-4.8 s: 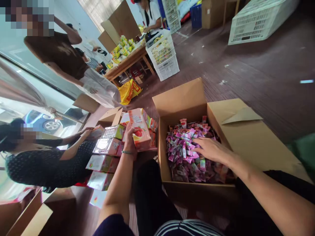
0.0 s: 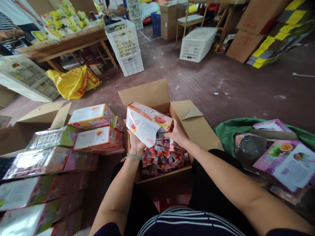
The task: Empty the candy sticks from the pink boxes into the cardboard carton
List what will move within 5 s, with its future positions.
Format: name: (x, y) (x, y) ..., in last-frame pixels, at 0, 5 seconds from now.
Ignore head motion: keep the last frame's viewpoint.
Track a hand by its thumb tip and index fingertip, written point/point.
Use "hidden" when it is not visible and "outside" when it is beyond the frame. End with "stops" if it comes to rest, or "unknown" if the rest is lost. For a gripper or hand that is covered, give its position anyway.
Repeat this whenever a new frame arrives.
right hand: (161, 133)/(170, 117) (166, 135)/(168, 129)

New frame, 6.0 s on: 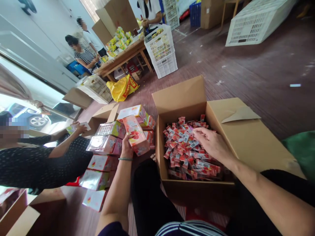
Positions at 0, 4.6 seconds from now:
pink grapefruit candy box: (136, 134) (177, 121)
right hand: (194, 132)/(191, 134) (179, 138)/(193, 122)

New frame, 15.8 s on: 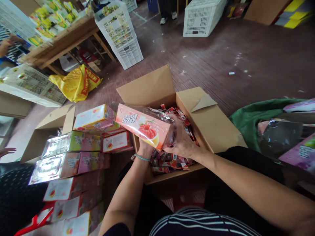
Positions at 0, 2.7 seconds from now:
pink grapefruit candy box: (145, 126) outside
left hand: (143, 125)/(149, 123) (138, 129)/(137, 129)
right hand: (158, 149)/(166, 117) outside

